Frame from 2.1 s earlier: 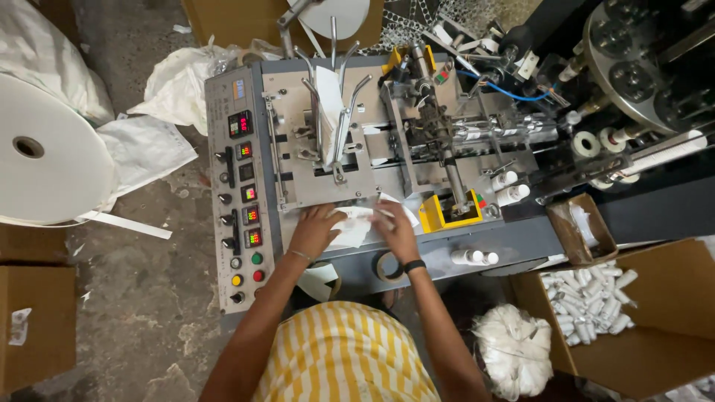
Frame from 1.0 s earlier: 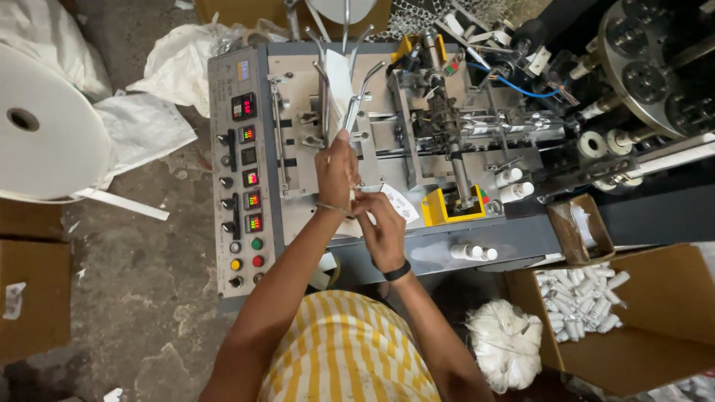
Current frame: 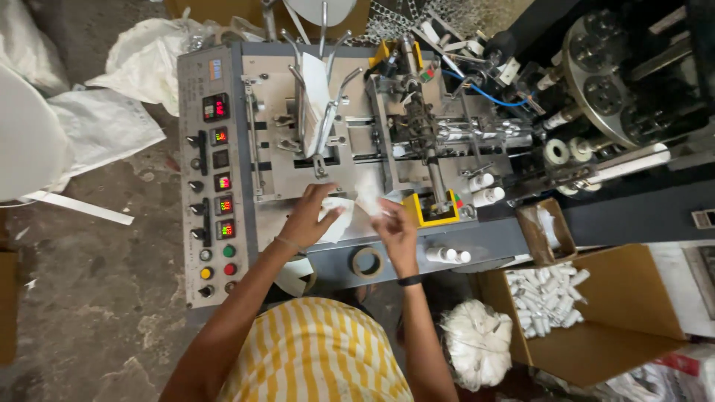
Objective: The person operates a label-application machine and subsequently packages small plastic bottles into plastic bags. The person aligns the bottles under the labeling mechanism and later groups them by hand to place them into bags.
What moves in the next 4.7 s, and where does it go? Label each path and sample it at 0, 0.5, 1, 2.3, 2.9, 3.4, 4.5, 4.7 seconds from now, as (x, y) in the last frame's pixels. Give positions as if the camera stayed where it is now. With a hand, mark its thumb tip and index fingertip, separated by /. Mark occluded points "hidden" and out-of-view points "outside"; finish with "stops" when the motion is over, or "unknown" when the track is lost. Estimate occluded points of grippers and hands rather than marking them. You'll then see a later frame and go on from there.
thick stack of white paper blanks: (335, 220) (339, 207) (332, 220) (314, 232) (327, 222) (324, 224) (333, 238) (328, 229)
thin pile of printed paper blanks: (373, 205) (376, 212) (371, 203) (330, 199) (332, 202) hidden hidden hidden
left hand: (342, 213)/(338, 191) (298, 146)/(317, 185) (320, 219)/(320, 206) (333, 201)/(336, 187) (324, 196)/(319, 183) (320, 228)/(313, 204) (320, 260)/(319, 209) (318, 249)/(315, 200)
right hand: (375, 220)/(379, 203) (327, 227)/(327, 215) (359, 211)/(358, 196) (332, 234)/(332, 204) (342, 210)/(348, 183) (331, 234)/(336, 203) (346, 262)/(346, 207) (330, 251)/(334, 207)

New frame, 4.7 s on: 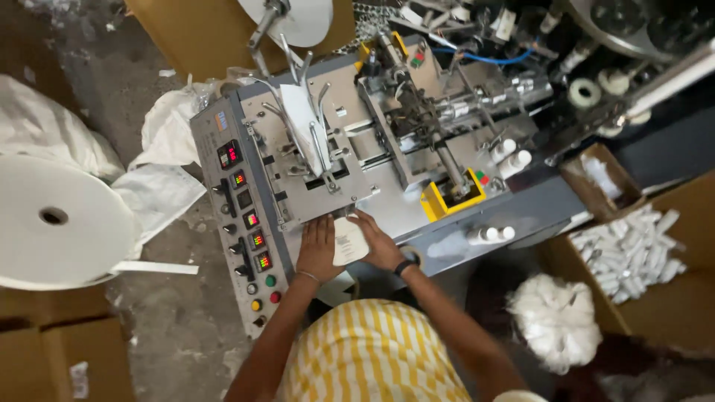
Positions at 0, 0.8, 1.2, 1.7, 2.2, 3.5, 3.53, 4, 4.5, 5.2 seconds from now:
thick stack of white paper blanks: (349, 240) (335, 238) (334, 237) (314, 235) (322, 238) (347, 241) (349, 243) (341, 245) (327, 162) (301, 97)
left hand: (344, 261)/(329, 215) (345, 265)/(302, 226) (344, 265)/(303, 226) (338, 253)/(310, 224) (324, 255)/(312, 229) (340, 257)/(324, 221) (339, 256)/(324, 221) (346, 263)/(323, 227) (310, 210)/(269, 176) (296, 263)/(274, 248)
right hand: (356, 260)/(347, 218) (327, 234)/(333, 184) (315, 208)/(309, 173) (299, 239)/(298, 219) (309, 254)/(304, 237) (360, 255)/(355, 215) (360, 255)/(355, 214) (352, 259)/(343, 222) (354, 211)/(348, 178) (321, 133)/(321, 104)

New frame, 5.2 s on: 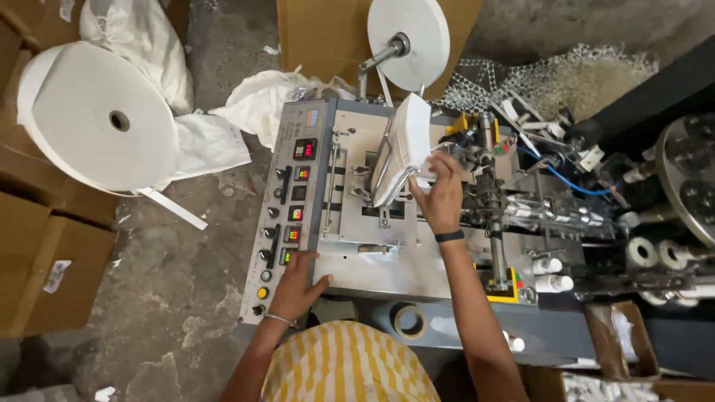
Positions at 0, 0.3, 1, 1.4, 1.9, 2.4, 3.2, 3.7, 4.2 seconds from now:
long stack of white paper cups: (708, 287) (708, 287) (708, 287) (708, 287) (708, 287) (708, 287) (708, 287) outside outside
left hand: (329, 277)/(315, 254) (346, 284)/(336, 260) (336, 329)/(336, 311) (340, 338)/(339, 321) (335, 351)/(330, 340) (336, 344)/(326, 340) outside (426, 401)/(409, 398) (461, 362)/(451, 357)
right hand: (410, 176)/(428, 155) (407, 195)/(412, 184) (403, 215)/(416, 192) (392, 204)/(404, 185) (390, 336)/(394, 320) (439, 372)/(442, 364) (645, 332)/(654, 323) outside outside

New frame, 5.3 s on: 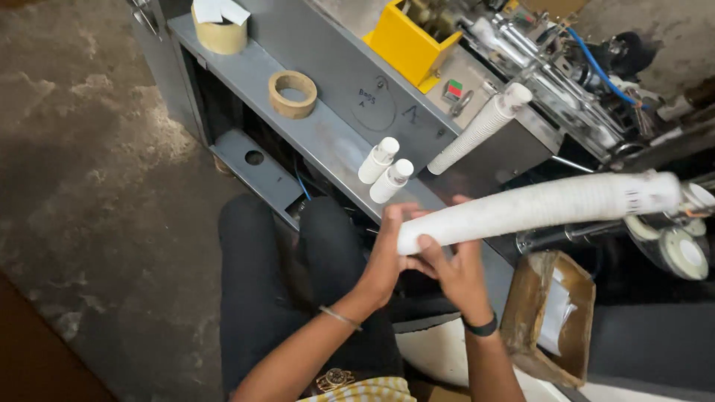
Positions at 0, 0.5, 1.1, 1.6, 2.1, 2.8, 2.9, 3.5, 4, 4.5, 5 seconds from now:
long stack of white paper cups: (536, 205) (493, 143) (440, 140) (441, 133) (465, 125) (463, 161) (479, 156) (429, 184) (556, 95) (503, 205) (492, 199)
medium stack of white paper cups: (478, 131) (478, 131) (478, 131) (478, 131) (478, 131) (478, 131) (478, 131) (478, 131) (503, 126) hidden hidden
left hand: (392, 211)/(413, 208) (365, 180)/(349, 152) (352, 169)/(345, 136) (374, 177)/(356, 155) (394, 188)/(362, 168) (398, 198)/(379, 177) (402, 201)/(379, 182) (410, 213)/(393, 189) (409, 213)/(395, 201) (424, 246)/(411, 220) (419, 228)/(405, 206)
right hand: (436, 235)/(457, 198) (411, 168)/(422, 151) (381, 163)/(400, 137) (383, 160)/(402, 130) (413, 148)/(437, 121) (407, 186)/(423, 156) (420, 181)/(443, 149) (409, 203)/(430, 166) (527, 115)/(588, 97) (509, 176)/(546, 158) (420, 219)/(426, 200)

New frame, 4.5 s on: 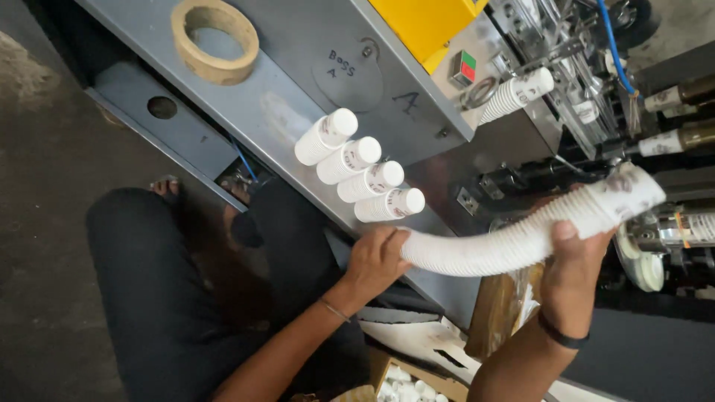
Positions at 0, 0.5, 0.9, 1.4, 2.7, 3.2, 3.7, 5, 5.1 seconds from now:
long stack of white paper cups: (534, 238) (522, 231) (497, 256) (519, 253) (470, 200) stops
short stack of white paper cups: hidden hidden hidden (433, 245) (442, 247) (442, 247) (442, 247) (423, 263) (425, 269)
clear plastic bag: hidden hidden hidden hidden (544, 333) (426, 320) (309, 276) (426, 262) (430, 266)
left hand: (416, 258)/(406, 234) (415, 243)/(404, 222) (437, 272)/(419, 246) (430, 265)/(422, 241) (492, 345)/(482, 308) (447, 327)/(421, 327) (301, 300)/(300, 302) (394, 289)/(401, 269) (389, 295)/(399, 275)
right hand: (564, 217)/(599, 186) (426, 243)/(433, 218) (474, 266)/(502, 231) (456, 264)/(485, 230) (569, 336)/(570, 334) (412, 341)/(434, 308) (365, 312)/(367, 302) (415, 286)/(415, 270) (404, 307)/(405, 295)

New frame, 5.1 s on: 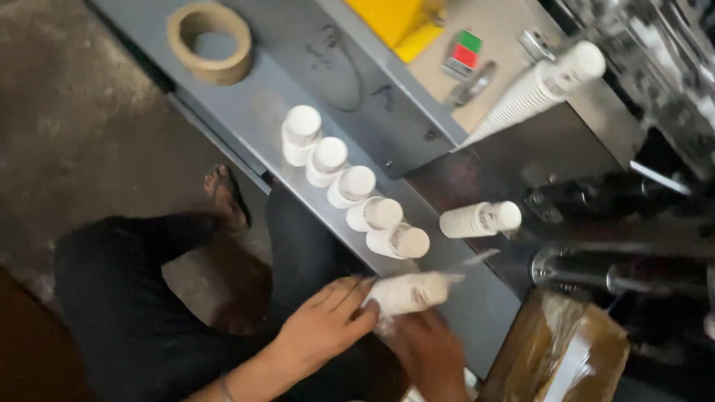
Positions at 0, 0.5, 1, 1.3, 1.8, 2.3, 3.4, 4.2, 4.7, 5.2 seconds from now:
short stack of white paper cups: (398, 242) (398, 242) (398, 242) (398, 242) (398, 242) (398, 242) (387, 334) (321, 337) hidden hidden
short stack of white paper cups: (408, 294) (302, 341) (260, 339) hidden hidden hidden hidden hidden hidden hidden
clear plastic bag: (422, 290) (311, 335) (269, 337) hidden hidden hidden hidden hidden hidden hidden
clear plastic bag: hidden hidden (344, 340) (348, 328) (252, 271) (316, 296) (374, 334) (322, 337) hidden hidden
clear plastic bag: hidden hidden hidden hidden hidden hidden hidden (568, 367) (484, 373) (338, 330)
left hand: (356, 316)/(367, 296) (299, 372)/(306, 344) (278, 335)/(284, 321) (311, 334)/(327, 340) (236, 262)/(248, 276) (300, 296)/(295, 298) (333, 323)/(334, 307) outside/(316, 379) outside/(444, 351) (340, 333)/(326, 329)
right hand: (396, 331)/(398, 318) (270, 394)/(275, 384) (344, 341)/(349, 306) (321, 366)/(338, 309) (337, 299)/(354, 294) (317, 344)/(316, 343) (262, 391)/(277, 381) (564, 377)/(570, 359) (494, 387)/(497, 376) (325, 348)/(347, 291)

